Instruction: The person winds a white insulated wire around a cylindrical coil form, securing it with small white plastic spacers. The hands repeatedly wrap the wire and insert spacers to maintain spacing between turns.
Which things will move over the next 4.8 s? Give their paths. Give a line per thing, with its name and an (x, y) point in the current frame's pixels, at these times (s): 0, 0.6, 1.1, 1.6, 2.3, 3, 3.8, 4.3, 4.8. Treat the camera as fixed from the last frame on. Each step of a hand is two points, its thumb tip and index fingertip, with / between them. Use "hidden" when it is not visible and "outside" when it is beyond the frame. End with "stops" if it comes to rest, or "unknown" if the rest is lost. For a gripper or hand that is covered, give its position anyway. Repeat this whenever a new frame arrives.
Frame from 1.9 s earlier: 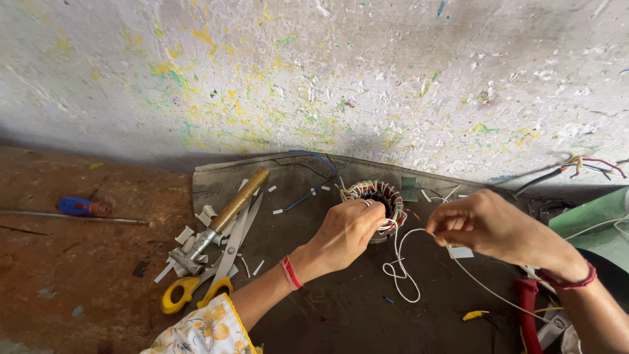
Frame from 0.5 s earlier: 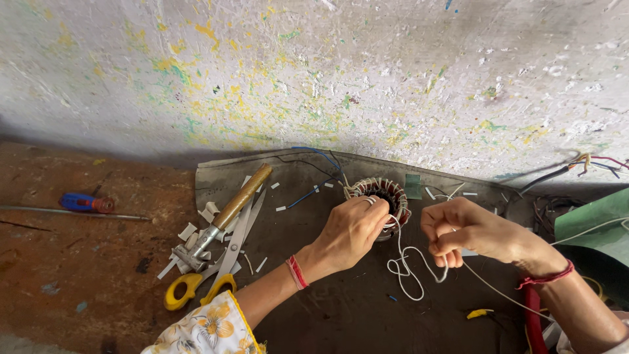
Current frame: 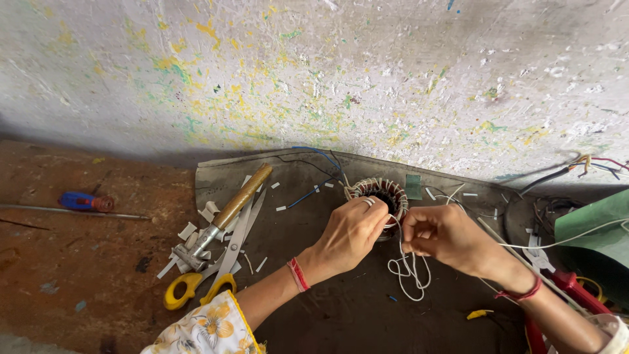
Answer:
white binding cord: (409, 265) (408, 269) (406, 269) (409, 263) (406, 262) (405, 262) (402, 254) stops
right hand: (409, 243)/(412, 243) (404, 245)/(409, 238) (390, 247)/(402, 231) (391, 210)/(379, 200) (405, 185)/(402, 177) (404, 170)/(397, 167) (408, 183)/(409, 175) (414, 194)/(416, 193) (442, 208)/(445, 201)

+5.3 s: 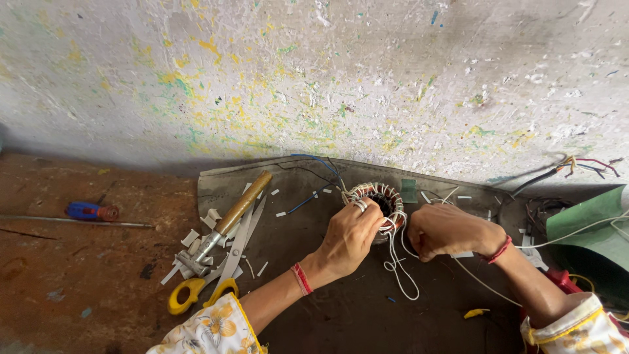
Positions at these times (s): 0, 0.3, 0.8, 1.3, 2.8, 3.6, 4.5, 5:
right hand: (423, 259)/(426, 255) (434, 215)/(430, 216) (428, 179)/(422, 170) (420, 186)/(413, 177) (423, 197)/(412, 191) (421, 186)/(417, 180) (418, 197)/(411, 190) (413, 206)/(404, 200)

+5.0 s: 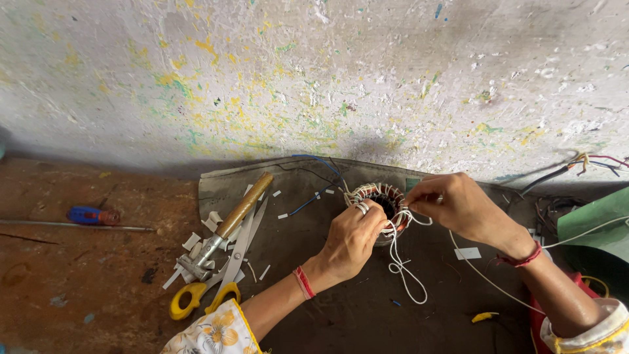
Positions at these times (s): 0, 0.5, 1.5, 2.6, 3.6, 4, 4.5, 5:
white binding cord: (397, 256) (397, 260) (405, 271) (452, 205) (414, 257) (421, 212) (482, 199) (393, 225)
right hand: (415, 208)/(406, 201) (407, 226)/(400, 221) (400, 256)/(372, 243) outside/(610, 103) (400, 239)/(395, 236) (440, 211)/(434, 220) (544, 181)/(530, 190) (400, 239)/(408, 222)

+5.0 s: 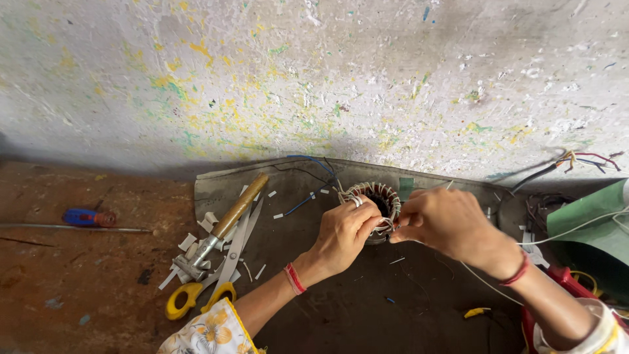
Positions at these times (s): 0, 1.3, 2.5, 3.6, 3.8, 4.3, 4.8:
white binding cord: (387, 226) (383, 229) (394, 226) (439, 226) (440, 225) (434, 229) (414, 229)
left hand: (380, 219)/(376, 219) (379, 221)/(375, 222) (388, 232)/(380, 225) (392, 233)/(383, 228) (392, 233)/(382, 221) (385, 240)/(384, 228) (389, 233)/(375, 236)
right hand: (395, 240)/(403, 223) (385, 233)/(389, 228) (410, 232)/(398, 225) (425, 201)/(413, 201) (415, 206)/(404, 206) (402, 209)/(394, 212) (399, 196)/(387, 211)

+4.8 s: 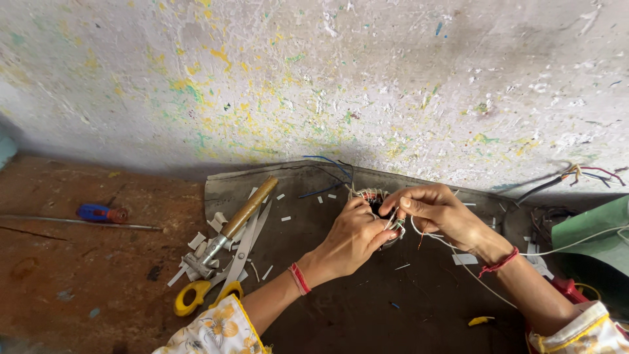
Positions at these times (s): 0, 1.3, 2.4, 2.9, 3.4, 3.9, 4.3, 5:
white binding cord: (421, 233) (421, 253) (421, 250) (419, 248) (424, 247) (429, 229) (406, 213) (408, 211)
left hand: (396, 236)/(381, 238) (404, 246)/(381, 233) (400, 232)/(390, 231) (397, 232)/(395, 219) (389, 227)/(385, 225) (384, 221)/(381, 224) stops
right hand: (406, 200)/(394, 214) (396, 208)/(398, 224) (400, 190)/(399, 208) (404, 189)/(400, 205) (412, 180)/(406, 199) (417, 181)/(414, 195) (405, 222)/(398, 208) (402, 240)/(393, 219)

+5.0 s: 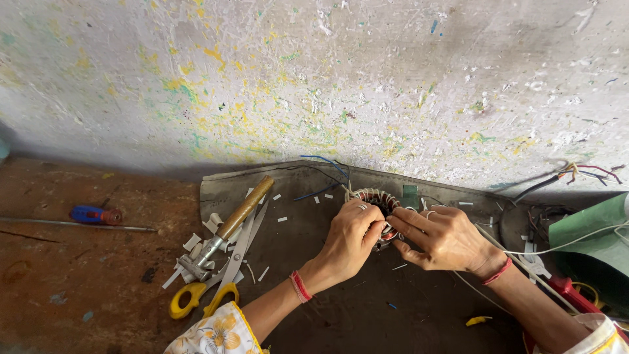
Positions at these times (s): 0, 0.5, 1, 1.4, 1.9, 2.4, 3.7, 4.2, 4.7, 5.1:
white binding cord: (407, 210) (408, 209) (407, 209) (420, 222) (424, 231) (428, 243) (414, 211) stops
right hand: (401, 240)/(392, 219) (395, 239)/(395, 219) (392, 239)/(394, 219) (409, 222)/(416, 211) (437, 217)/(422, 206) (420, 230)/(421, 228) (418, 267)/(418, 261) (418, 266)/(414, 259) (408, 260)/(407, 252) (414, 244)/(411, 235)

